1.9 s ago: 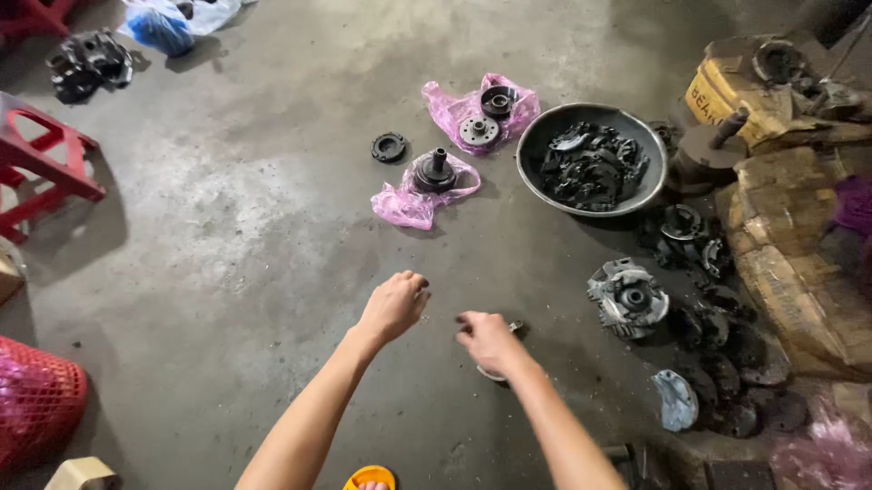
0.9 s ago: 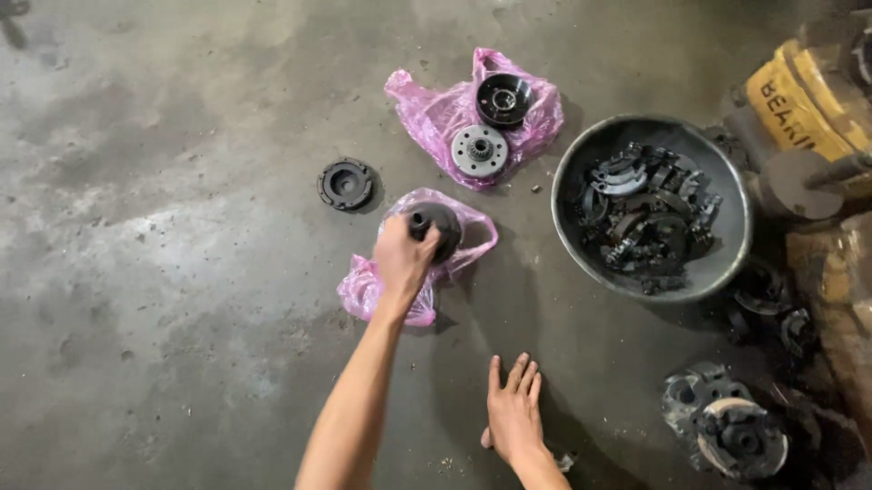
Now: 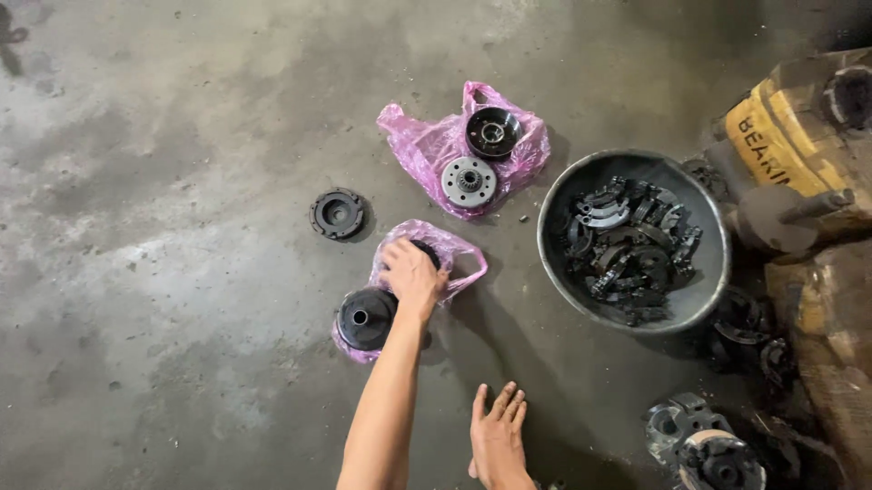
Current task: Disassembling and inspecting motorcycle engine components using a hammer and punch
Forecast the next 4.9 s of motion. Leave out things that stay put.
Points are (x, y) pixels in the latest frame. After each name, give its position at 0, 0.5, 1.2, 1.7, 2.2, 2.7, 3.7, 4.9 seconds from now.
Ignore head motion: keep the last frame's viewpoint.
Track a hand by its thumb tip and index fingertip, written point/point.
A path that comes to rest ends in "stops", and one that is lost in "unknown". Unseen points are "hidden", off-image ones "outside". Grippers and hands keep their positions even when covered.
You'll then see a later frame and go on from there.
round black clutch hub plate: (421, 257) (401, 238) outside outside outside outside outside outside
left hand: (443, 269)/(402, 247) (407, 220)/(386, 220) outside outside outside outside outside outside
right hand: (480, 467)/(485, 390) (489, 456)/(493, 378) outside/(513, 479) outside outside outside outside outside

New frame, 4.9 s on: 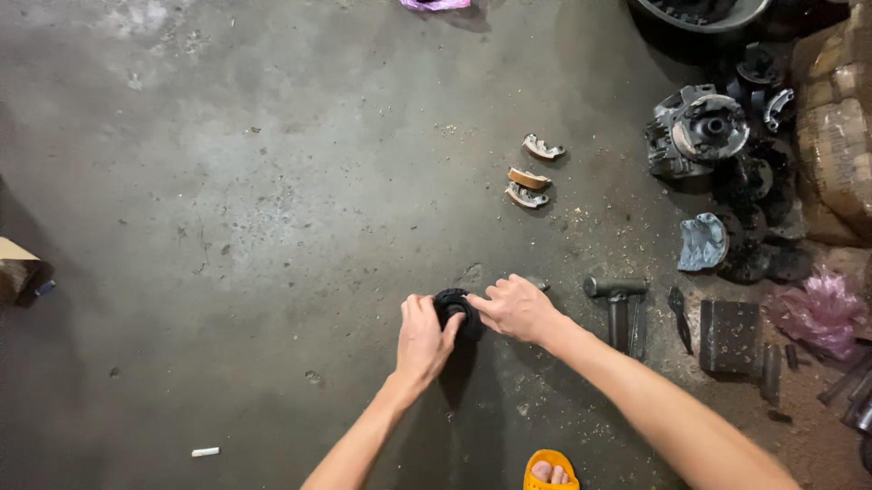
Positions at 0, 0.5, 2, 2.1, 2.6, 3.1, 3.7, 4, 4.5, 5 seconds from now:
round black clutch hub plate: (456, 317) (465, 333) (472, 324) (466, 317) (461, 315) (465, 318) (464, 319) (470, 314) (473, 319) (472, 322)
black-handled pick tool: (518, 294) (491, 315) (513, 310) (511, 309) (528, 312) (522, 285) (503, 293) (505, 295) (503, 292) (506, 299)
left hand: (464, 320)/(434, 302) (459, 309)/(450, 313) (459, 363)/(480, 295) (478, 344)/(457, 281) (460, 348)/(448, 285) (464, 301)/(455, 295) (457, 301)/(461, 296) (467, 297)/(465, 294) (468, 292)/(463, 290) (460, 354)/(482, 291)
right hand: (480, 307)/(472, 297) (476, 317)/(473, 316) (507, 310)/(503, 303) (504, 310)/(501, 295) (484, 309)/(478, 297) (492, 305)/(478, 297) (489, 294)/(486, 294) (499, 299)/(500, 305) stops

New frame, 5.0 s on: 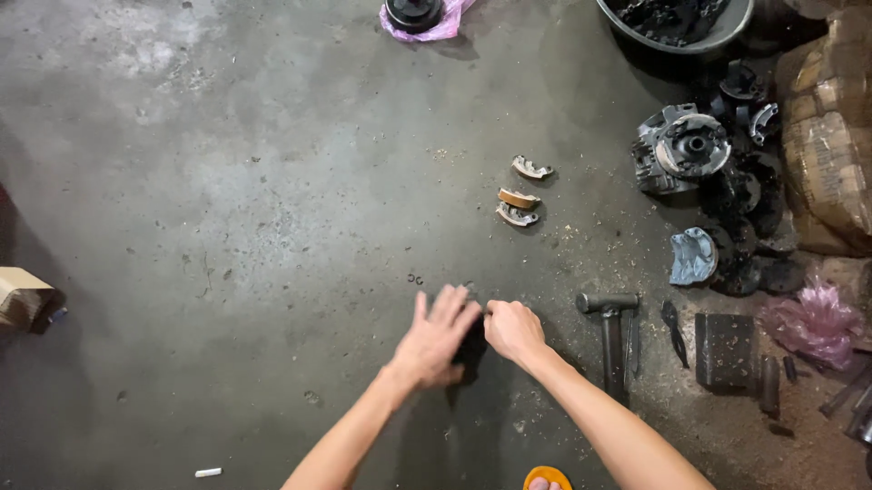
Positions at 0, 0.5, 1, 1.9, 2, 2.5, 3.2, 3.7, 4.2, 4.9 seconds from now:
round black clutch hub plate: (466, 338) (458, 332) (462, 331) (471, 338) (471, 335) (464, 326) (465, 328) (456, 320) stops
black-handled pick tool: (496, 314) (522, 321) (525, 316) (489, 325) (509, 309) (540, 305) stops
steel hammer: (610, 328) (610, 328) (610, 328) (610, 328) (610, 328) (608, 313) (545, 304) (471, 327) (471, 324) (508, 339)
left hand: (455, 370)/(474, 307) (461, 369)/(435, 306) (473, 364)/(439, 314) (460, 323)/(460, 317) (459, 321)/(460, 320) (397, 283)/(392, 281) (475, 362)/(447, 296) (468, 350)/(441, 291) (470, 354)/(444, 295) (444, 310)/(437, 293)
right hand: (493, 318)/(490, 322) (480, 321)/(473, 309) (481, 322)/(474, 309) (481, 322)/(478, 323) (496, 303)/(494, 305) (600, 327)/(631, 316) (540, 336)/(540, 303) (488, 356)/(482, 319) (487, 355)/(480, 319) (516, 371)/(515, 337)

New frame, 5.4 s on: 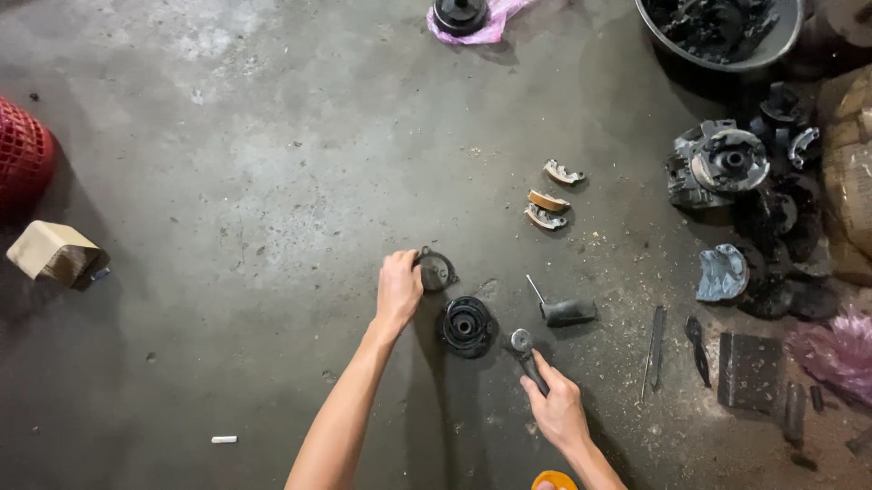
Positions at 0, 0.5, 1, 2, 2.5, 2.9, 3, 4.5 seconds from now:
steel hammer: (526, 354) (525, 352) (522, 340) (488, 326) (524, 325) (527, 339) (527, 339) (493, 314)
black three-eared ring plate: hidden hidden hidden hidden hidden hidden (466, 319) (433, 271)
left hand: (417, 270)/(417, 253) (449, 300)/(451, 295) (474, 369)/(450, 300) (480, 358)/(459, 294) (478, 342)/(446, 291) (451, 286)/(447, 275) (462, 292)/(451, 278) (478, 347)/(450, 288)
right hand: (529, 384)/(533, 353) (527, 383)/(532, 352) (520, 372)/(530, 340) (492, 354)/(497, 325) (527, 362)/(533, 329) (529, 369)/(534, 338) (529, 370)/(533, 338) (497, 351)/(500, 316)

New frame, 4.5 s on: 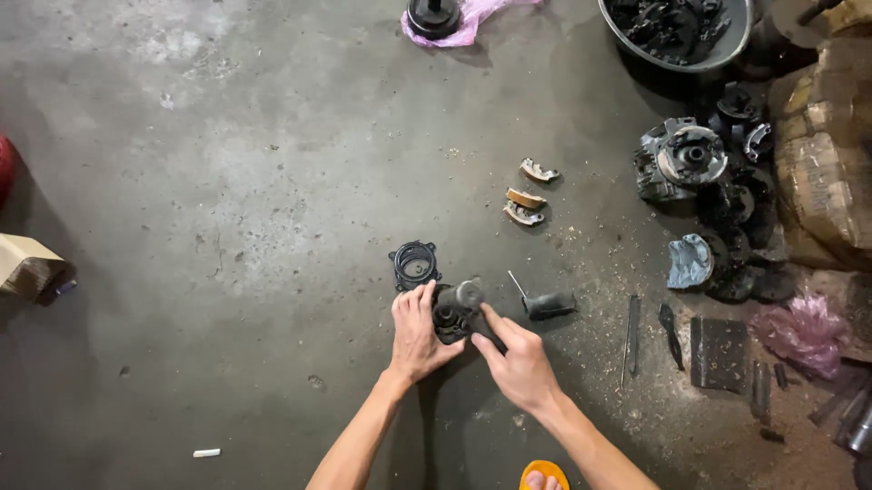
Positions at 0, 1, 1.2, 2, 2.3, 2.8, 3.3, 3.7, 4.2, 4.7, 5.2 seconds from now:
round black clutch hub plate: (450, 316) (460, 320) (458, 317) (455, 310) (456, 323) (451, 312) (455, 320) (456, 316) (446, 301) (452, 297) (460, 297)
steel hammer: (474, 305) (476, 310) (494, 306) (493, 313) (510, 317) (483, 321) (582, 275) (594, 288) stops
ring of worn black clutch shoes: hidden hidden hidden hidden hidden hidden (456, 318) (456, 313) (446, 299) (453, 294) (463, 291)
left hand: (462, 339)/(432, 282) (476, 347)/(453, 282) (473, 342)/(447, 283) (476, 333)/(443, 264) (441, 331)/(468, 304) (459, 332)/(430, 285) (440, 321)/(427, 297) (440, 317)/(431, 310) (436, 309)/(425, 302) (440, 305)/(428, 303) (446, 308)/(432, 308)
right hand: (480, 341)/(481, 307) (486, 343)/(485, 313) (493, 342)/(494, 307) (499, 349)/(503, 315) (509, 354)/(513, 319) (486, 356)/(490, 324) (576, 306)/(590, 279) (492, 291)/(490, 283) (455, 303)/(462, 295) (459, 307)/(465, 290) (472, 289)/(475, 279)

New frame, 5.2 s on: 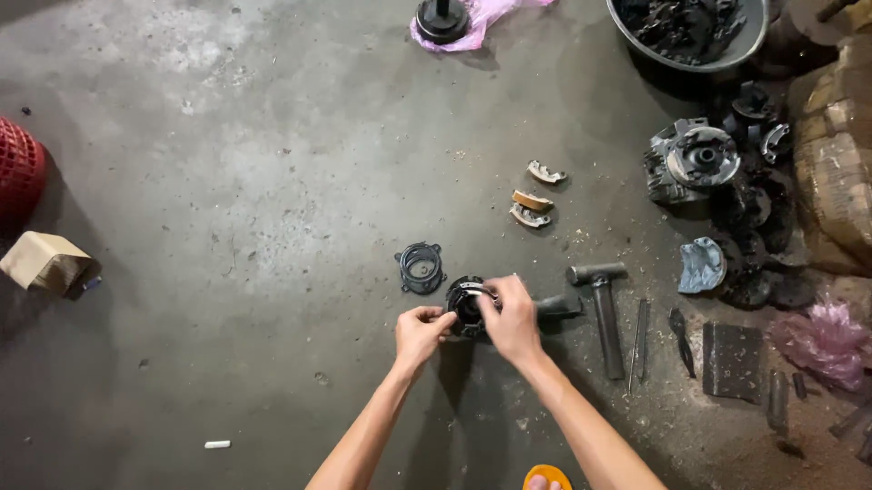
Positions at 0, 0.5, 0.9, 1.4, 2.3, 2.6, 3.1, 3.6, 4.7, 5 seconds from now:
round black clutch hub plate: (469, 306) (470, 312) (452, 318) (434, 327) (445, 328) (446, 329) (443, 326) stops
ring of worn black clutch shoes: (471, 301) (495, 305) (493, 320) (493, 281) (474, 261) stops
clutch shoe with orange lining: (533, 201) (533, 201) (533, 201) (533, 201) (533, 201) (533, 201) (533, 201) (533, 201) (461, 348) (462, 346)
left hand: (455, 318)/(441, 317) (483, 350)/(453, 282) (453, 348)/(461, 287) (450, 326)/(429, 296) (444, 339)/(445, 330) (452, 343)/(453, 328) (446, 339)/(447, 327) (440, 338)/(446, 320) stops
right hand: (481, 298)/(483, 288) (491, 305)/(497, 298) (496, 310)/(497, 302) (490, 288)/(493, 274) (463, 353)/(464, 352) (468, 350)/(467, 341) (462, 351)/(464, 348) (462, 338)/(462, 333) (470, 360)/(464, 326) (472, 360)/(466, 324)

